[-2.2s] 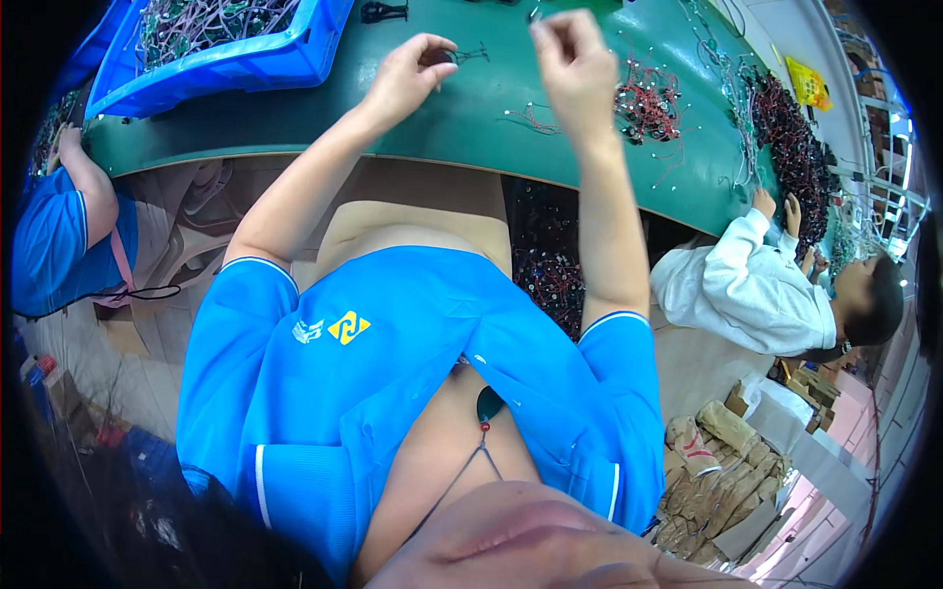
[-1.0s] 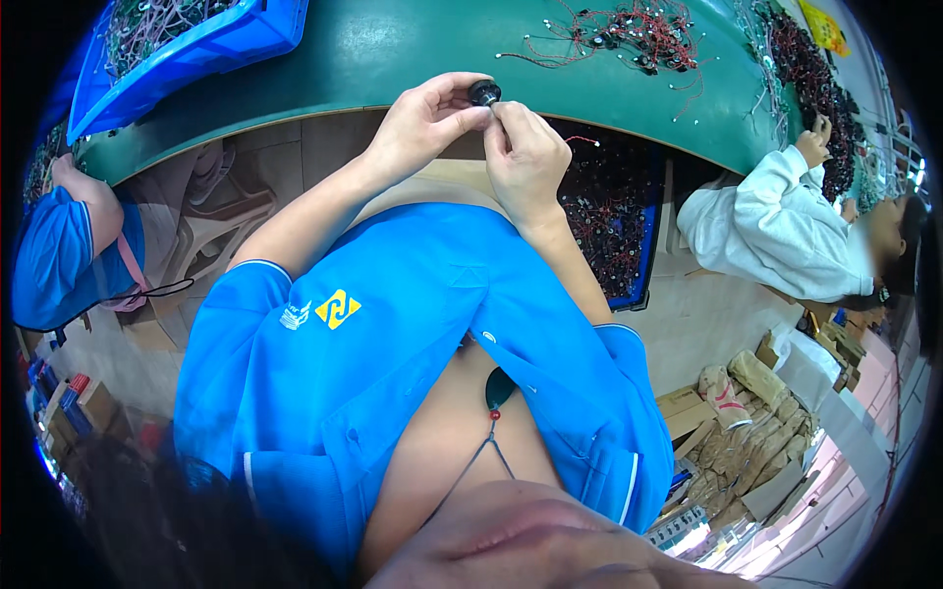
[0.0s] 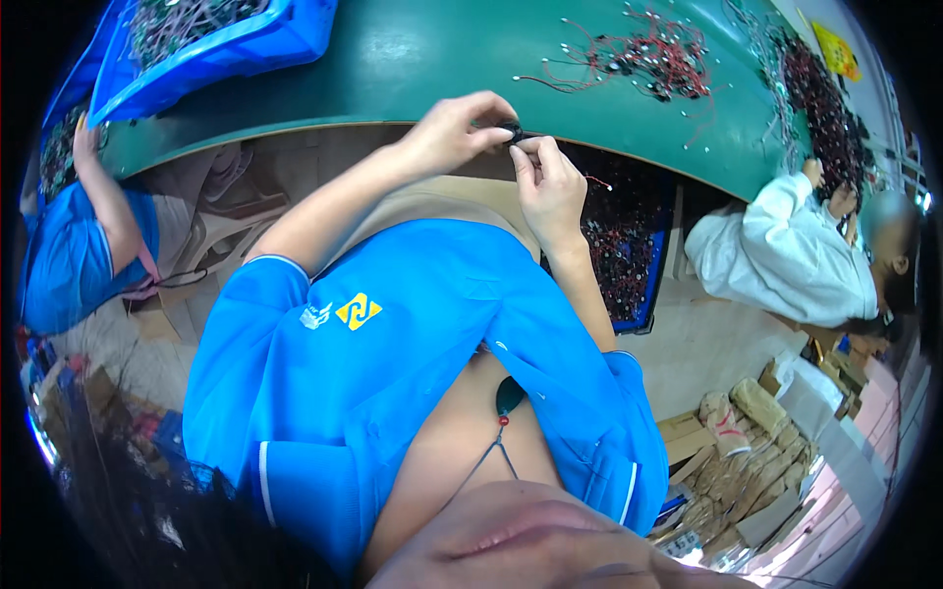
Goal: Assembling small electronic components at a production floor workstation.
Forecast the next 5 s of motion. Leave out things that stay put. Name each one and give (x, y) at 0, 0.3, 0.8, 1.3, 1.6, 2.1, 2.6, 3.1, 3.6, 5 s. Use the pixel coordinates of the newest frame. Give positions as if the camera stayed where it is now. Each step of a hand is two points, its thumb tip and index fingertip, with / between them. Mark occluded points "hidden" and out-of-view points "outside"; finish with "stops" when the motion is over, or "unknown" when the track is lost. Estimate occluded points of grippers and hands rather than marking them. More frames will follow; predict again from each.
black plastic housing: hidden hidden outside (442, 41) (436, 43) (483, 85) (500, 120) (506, 120) (510, 114) (605, 195)
small round component with red-black wires: hidden hidden hidden (612, 78) (639, 65) (522, 43) (502, 143) (513, 117) (512, 120) (604, 191)
left hand: (502, 137)/(510, 121) outside (377, 4)/outside (422, 58)/(433, 44) (421, 53)/(433, 37) (466, 74)/(482, 61) (493, 113)/(513, 99) (500, 120)/(517, 106) (506, 131)/(519, 102) outside
right hand: (520, 156)/(526, 155) (604, 205)/(610, 201) (663, 106)/(664, 100) (607, 78)/(615, 81) (630, 62)/(639, 68) (526, 50)/(528, 48) (517, 143)/(522, 147) (521, 131)/(527, 135) (519, 142)/(520, 141) (634, 188)/(637, 186)

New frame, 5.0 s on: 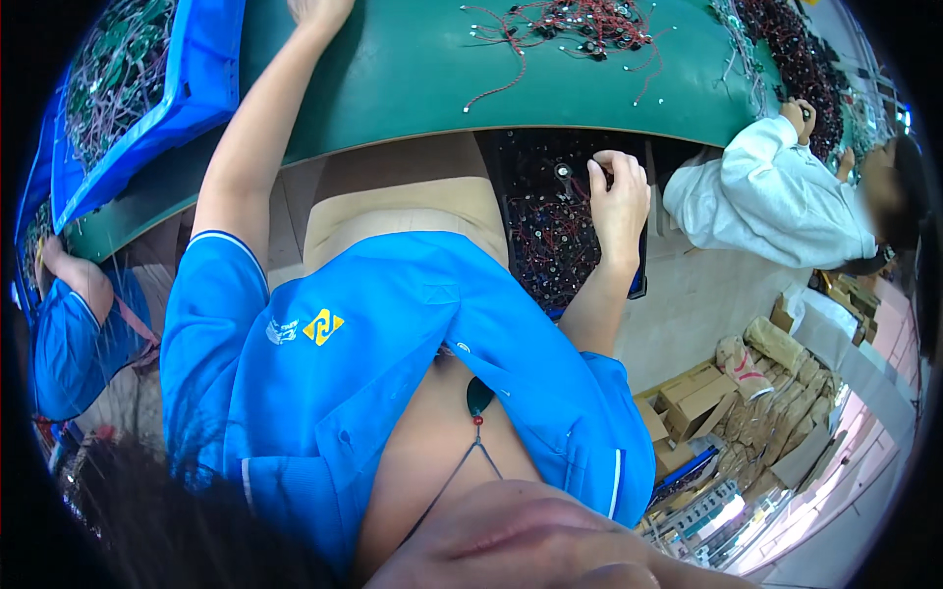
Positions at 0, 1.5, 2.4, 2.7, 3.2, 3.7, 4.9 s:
black plastic housing: hidden (370, 46) (401, 85) (405, 94) (410, 90) (405, 94) (426, 93)
small round component with red-black wires: hidden (530, 39) (418, 82) (415, 83) (418, 94) (414, 98) (432, 100)
left hand: (347, 5)/outside (352, 45)/(349, 32) (391, 87)/(399, 71) (395, 94)/(403, 77) (412, 104)/(416, 78) (408, 103)/(413, 83) (420, 107)/(428, 87)
right hand: (593, 163)/(597, 160) (516, 34)/(527, 26) (419, 84)/(415, 75) (427, 91)/(426, 88) (428, 109)/(429, 106) (424, 110)/(427, 108) (437, 118)/(442, 114)

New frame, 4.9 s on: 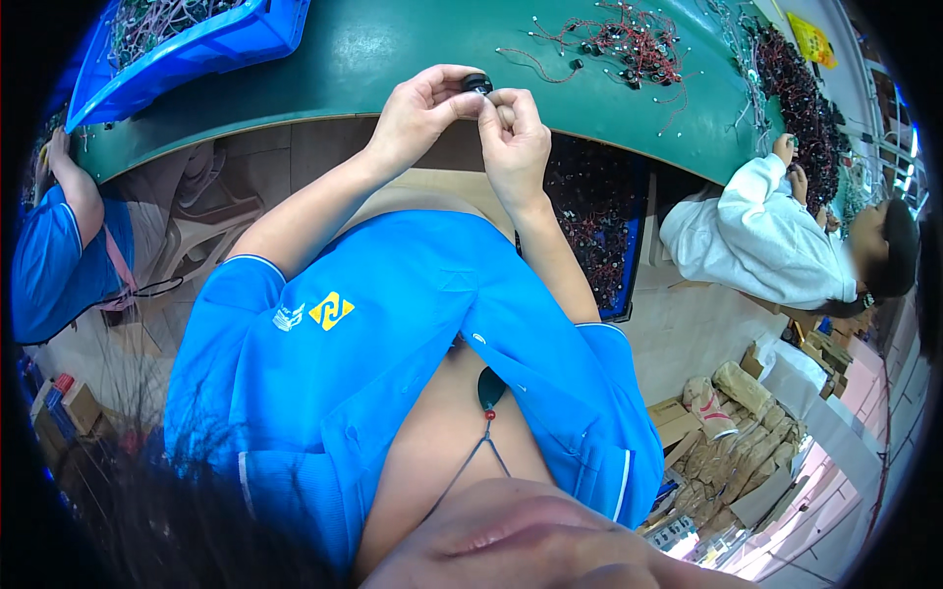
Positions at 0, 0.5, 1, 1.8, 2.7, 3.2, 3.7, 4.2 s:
black plastic housing: (477, 84) (470, 87) (498, 109) hidden hidden hidden hidden hidden
small round component with red-black wires: (482, 91) (476, 94) (503, 116) hidden hidden hidden hidden hidden
black plastic housing: hidden hidden hidden outside (472, 162) stops
small round component with red-black wires: (576, 65) (576, 65) (576, 65) (583, 67) (517, 168) (508, 162) (505, 169) (486, 172)
left hand: (471, 95)/(480, 79) (468, 98)/(474, 80) (476, 83)/(475, 65) outside (465, 169)/(472, 156) (460, 171)/(475, 147) (476, 177)/(494, 148) (467, 161)/(479, 140)
right hand: (482, 110)/(489, 107) (484, 110)/(490, 112) (520, 138)/(527, 138) (569, 63)/(579, 64) (502, 168)/(503, 157) (498, 173)/(493, 175) (495, 179)/(487, 188) (476, 181)/(471, 190)

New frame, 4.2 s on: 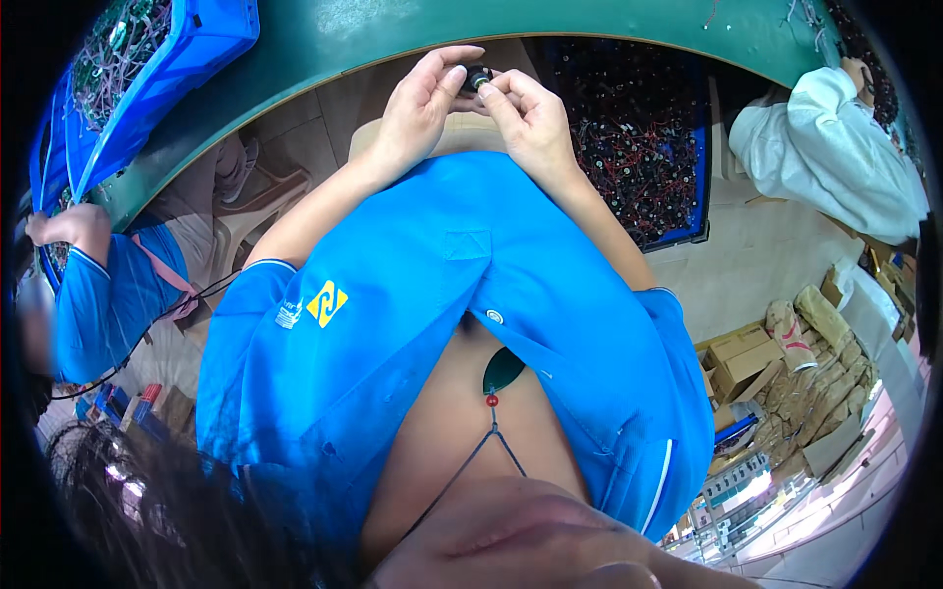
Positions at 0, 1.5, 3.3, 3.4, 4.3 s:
black plastic housing: (474, 80) (537, 47) hidden hidden hidden
small round component with red-black wires: (480, 82) (559, 66) hidden hidden hidden
left hand: (468, 76)/(479, 51) (526, 40)/(534, 31) outside unknown
right hand: (485, 96)/(483, 106) (546, 79)/(541, 93) outside outside outside

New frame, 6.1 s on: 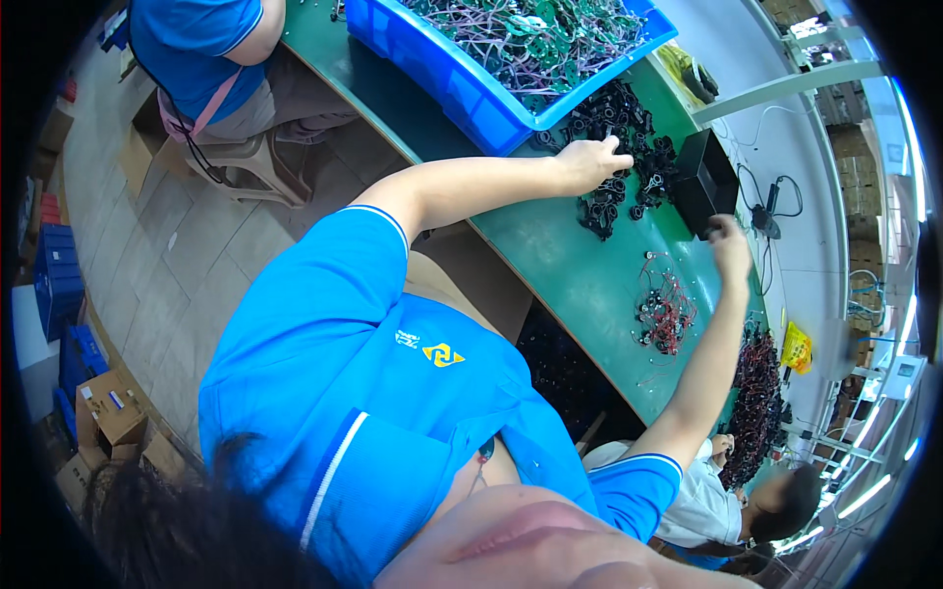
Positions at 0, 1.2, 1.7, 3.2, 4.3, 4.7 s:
black plastic housing: (619, 155) (544, 272) (530, 285) (543, 311) hidden hidden
small round component with red-black wires: (709, 228) (548, 287) (532, 294) (543, 315) hidden hidden
left hand: (608, 178)/(612, 172) (524, 278)/(546, 262) (523, 285)/(540, 273) (535, 276)/(549, 255) (520, 192)/(529, 185) (526, 212)/(537, 204)
right hand: (718, 237)/(716, 222) (539, 307)/(542, 303) (528, 310)/(534, 306) (539, 332)/(539, 331) (655, 239)/(660, 235) (664, 250)/(666, 254)

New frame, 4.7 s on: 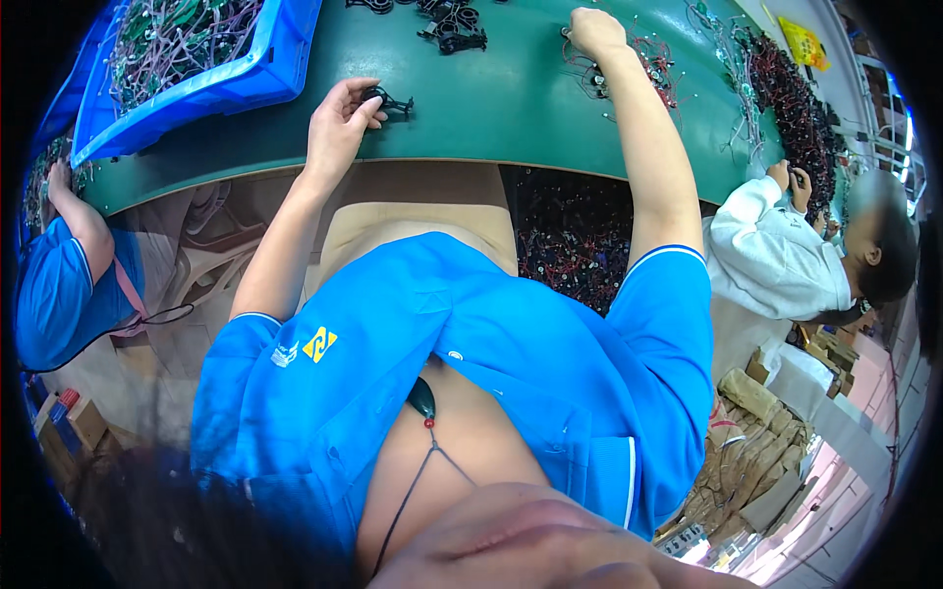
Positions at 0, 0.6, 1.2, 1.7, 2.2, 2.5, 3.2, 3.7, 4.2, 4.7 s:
black plastic housing: (387, 103) (420, 108) (452, 132) (449, 142) (452, 141) (529, 172) hidden hidden hidden hidden
small round component with red-black wires: (567, 32) (523, 73) (455, 144) (456, 149) (458, 148) (530, 175) hidden hidden hidden hidden
black plastic housing: hidden hidden hidden hidden hidden hidden (370, 16) (364, 32) (453, 97) (454, 123)
small round component with red-black wires: hidden hidden hidden hidden hidden hidden hidden (652, 90) (506, 43) (464, 133)
left hand: (376, 100)/(382, 82) (406, 110)/(415, 92) (449, 152)/(454, 115) (448, 159)/(455, 134) (455, 149)/(458, 129) (436, 88)/(443, 64) (362, 26)/(370, 7) (366, 36)/(372, 20) (447, 93)/(449, 84) (447, 123)/(453, 112)
right hand: (570, 6)/(578, 8) (540, 31)/(538, 29) (461, 159)/(464, 162) (457, 168)/(463, 168) (464, 163)/(474, 158) (538, 185)/(544, 188) (636, 116)/(637, 112) (647, 96)/(651, 93) (522, 63)/(525, 62) (473, 142)/(472, 141)

